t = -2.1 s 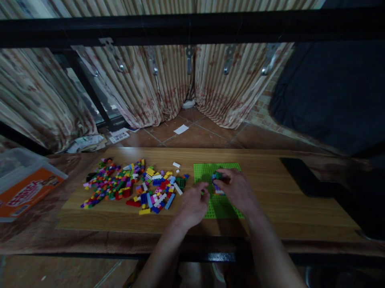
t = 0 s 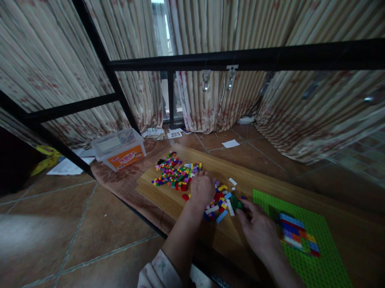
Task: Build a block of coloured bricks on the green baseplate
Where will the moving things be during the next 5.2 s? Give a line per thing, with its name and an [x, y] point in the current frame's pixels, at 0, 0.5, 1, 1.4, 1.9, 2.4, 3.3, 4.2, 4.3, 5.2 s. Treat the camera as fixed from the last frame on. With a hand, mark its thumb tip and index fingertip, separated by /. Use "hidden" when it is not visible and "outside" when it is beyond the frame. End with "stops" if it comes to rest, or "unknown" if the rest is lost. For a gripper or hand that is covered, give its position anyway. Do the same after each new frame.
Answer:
yellow brick: hidden hidden hidden hidden hidden hidden [215, 186] [255, 195] [257, 196] [302, 219]
left hand: [214, 179]/[211, 176] [212, 180]/[213, 183] [246, 187]/[243, 185] [227, 179]/[225, 180] [217, 174]/[210, 171] [215, 173]/[207, 167] [223, 183]/[223, 187] [258, 201]/[251, 197] [260, 202]/[254, 198] [271, 218]/[275, 214]
right hand: [241, 209]/[239, 201] [240, 210]/[236, 201] [244, 211]/[239, 204] [243, 212]/[237, 202] [241, 212]/[236, 203] [240, 213]/[235, 204] [239, 214]/[233, 204] [255, 202]/[254, 191] [256, 204]/[256, 190] [303, 225]/[297, 211]

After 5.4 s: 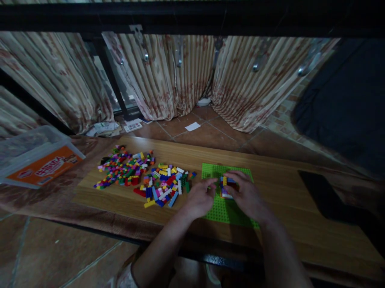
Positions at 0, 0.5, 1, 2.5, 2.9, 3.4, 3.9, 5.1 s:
left hand: [213, 189]/[218, 181] [217, 198]/[222, 183] [221, 205]/[222, 184] [223, 208]/[223, 186] [222, 205]/[224, 181] [222, 206]/[224, 182] [225, 201]/[222, 185] [158, 175]/[162, 173]
right hand: [227, 185]/[222, 176] [224, 185]/[220, 175] [224, 185]/[219, 176] [224, 185]/[218, 178] [225, 185]/[219, 178] [223, 185]/[220, 177] [223, 186]/[222, 177] [236, 169]/[234, 168]

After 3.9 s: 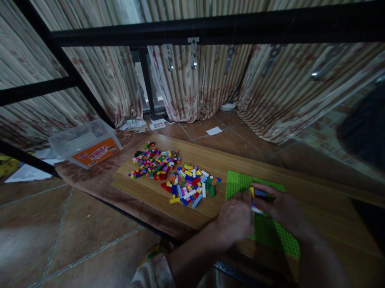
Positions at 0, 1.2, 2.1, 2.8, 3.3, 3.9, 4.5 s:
yellow brick: hidden hidden [245, 185] [255, 191] stops
left hand: [253, 213]/[250, 195] [184, 173]/[187, 173] [251, 188]/[245, 185] [241, 199]/[246, 187] [245, 202]/[251, 190] [245, 202]/[251, 190] [236, 195]/[242, 187]
right hand: [252, 197]/[250, 186] [271, 181]/[267, 179] [242, 192]/[242, 179] [254, 197]/[254, 186] [252, 196]/[250, 185] [253, 196]/[248, 187] [265, 188]/[264, 182]

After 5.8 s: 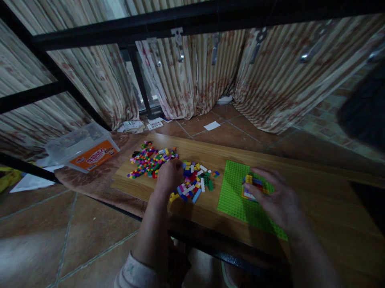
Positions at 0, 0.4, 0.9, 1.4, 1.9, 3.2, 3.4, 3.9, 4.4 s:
white brick: hidden hidden hidden hidden hidden hidden hidden [212, 164] [231, 165]
white brick: hidden hidden hidden hidden hidden hidden hidden [179, 167] [223, 184]
left hand: [181, 167]/[183, 166] [177, 169]/[180, 168] [174, 166]/[179, 167] [177, 166]/[181, 166] [179, 166]/[182, 166] [184, 170]/[188, 166] [185, 171]/[189, 163] [187, 166]/[187, 166] [226, 173]/[231, 175]
right hand: [246, 184]/[247, 171] [205, 190]/[199, 187] [207, 173]/[202, 170] [201, 168]/[200, 170] [199, 168]/[199, 171] [198, 171]/[197, 169] [198, 171]/[197, 170] [213, 164]/[212, 165] [233, 168]/[233, 167]

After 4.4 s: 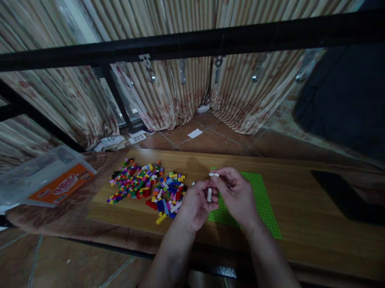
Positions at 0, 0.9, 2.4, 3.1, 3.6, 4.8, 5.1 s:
white brick: [214, 174] [232, 186] [237, 184] hidden hidden [237, 185] [237, 185]
white brick: [209, 194] hidden hidden [215, 190] [222, 190] [240, 184] [240, 184]
left hand: [210, 183]/[215, 184] [241, 190]/[237, 203] [233, 198]/[236, 186] [210, 171]/[222, 177] [216, 172]/[228, 175] [232, 191]/[227, 179] [236, 194]/[229, 179]
right hand: [215, 178]/[216, 176] [233, 198]/[229, 186] [235, 189]/[234, 181] [234, 188]/[232, 179] [223, 197]/[218, 187] [241, 187]/[240, 180] [240, 188]/[238, 181]

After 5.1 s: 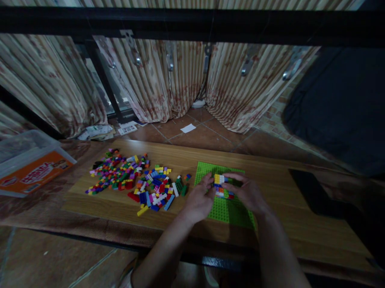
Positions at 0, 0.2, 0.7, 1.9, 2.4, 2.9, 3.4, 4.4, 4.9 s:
lilac brick: hidden hidden hidden hidden hidden hidden hidden [204, 175] [216, 190]
left hand: [218, 189]/[213, 174] [217, 190]/[214, 174] [217, 191]/[214, 174] [149, 177]/[152, 170] [163, 179]/[166, 177] [164, 178]/[168, 174] [131, 167]/[132, 163] [200, 176]/[202, 174] [197, 179]/[197, 180]
right hand: [222, 183]/[222, 176] [222, 183]/[222, 176] [222, 184]/[223, 175] [229, 174]/[228, 173] [226, 175]/[227, 175] [226, 176]/[227, 177] [224, 176]/[224, 177] [203, 181]/[198, 172] [202, 182]/[196, 177]

